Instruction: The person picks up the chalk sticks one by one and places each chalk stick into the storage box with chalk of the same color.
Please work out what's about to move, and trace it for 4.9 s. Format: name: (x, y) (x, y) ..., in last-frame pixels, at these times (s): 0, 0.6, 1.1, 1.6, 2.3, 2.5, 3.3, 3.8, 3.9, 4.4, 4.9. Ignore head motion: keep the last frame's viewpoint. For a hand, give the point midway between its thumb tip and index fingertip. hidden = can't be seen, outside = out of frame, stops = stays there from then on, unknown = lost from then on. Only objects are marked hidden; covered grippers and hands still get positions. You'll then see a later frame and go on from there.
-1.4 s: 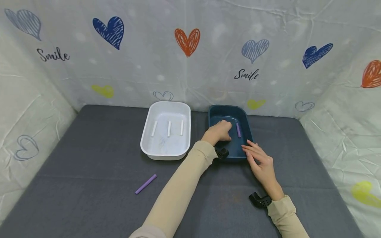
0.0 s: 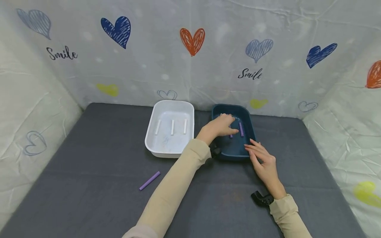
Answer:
left hand: (224, 125) (222, 129) (211, 141) (190, 155) (155, 180) (146, 182) (141, 182) (143, 183) (143, 183) (145, 182) (148, 180)

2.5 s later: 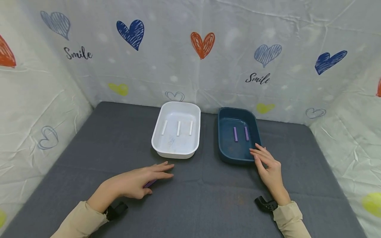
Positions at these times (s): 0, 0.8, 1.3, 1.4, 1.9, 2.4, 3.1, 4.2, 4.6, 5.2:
purple chalk stick: (151, 183) (154, 180) (156, 183) (156, 182) (158, 182) (162, 181) (172, 179) (192, 176) (202, 172) (210, 159)
left hand: (152, 180) (147, 180) (149, 181) (149, 181) (151, 180) (154, 178) (164, 175) (183, 172) (193, 169) (200, 158)

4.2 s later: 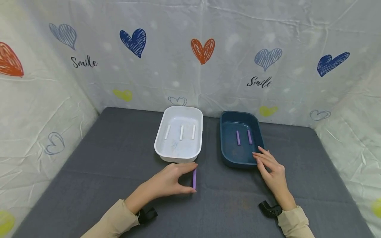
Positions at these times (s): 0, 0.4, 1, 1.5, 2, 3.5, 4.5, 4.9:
purple chalk stick: (195, 179) (204, 175) (212, 162) (220, 152) (224, 143) (233, 128) hidden hidden
left hand: (186, 176) (195, 172) (202, 161) (210, 151) (214, 142) (223, 127) (221, 132) (219, 135)

